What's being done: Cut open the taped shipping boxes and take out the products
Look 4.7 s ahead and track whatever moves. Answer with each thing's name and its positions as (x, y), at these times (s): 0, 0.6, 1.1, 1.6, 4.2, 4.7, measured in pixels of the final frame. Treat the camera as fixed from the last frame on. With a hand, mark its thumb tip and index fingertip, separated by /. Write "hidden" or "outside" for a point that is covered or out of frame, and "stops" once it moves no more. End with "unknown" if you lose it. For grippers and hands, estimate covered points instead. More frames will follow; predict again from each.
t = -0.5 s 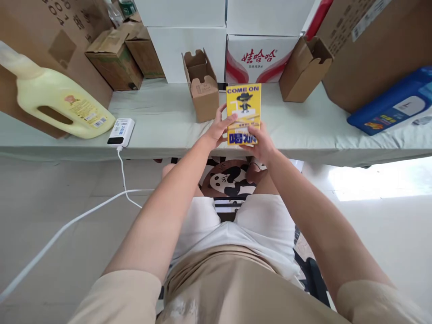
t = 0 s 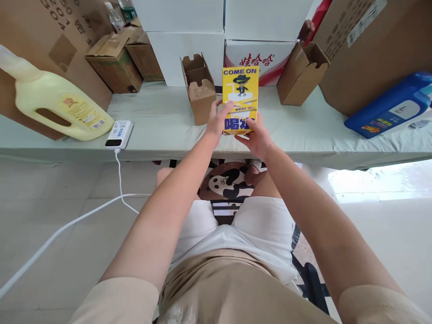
yellow product box: (240, 100) (292, 115) (294, 89) hidden hidden hidden
open brown shipping box: (200, 89) (200, 89) (200, 89) (200, 89) (286, 57) (245, 65)
left hand: (231, 102)/(227, 101) (222, 135)/(222, 130) (221, 139)/(220, 134) (221, 140)/(220, 135) (222, 141)/(222, 134) (218, 135)/(218, 137)
right hand: (245, 118)/(247, 110) (299, 117)/(297, 119) (301, 89)/(301, 90) unknown

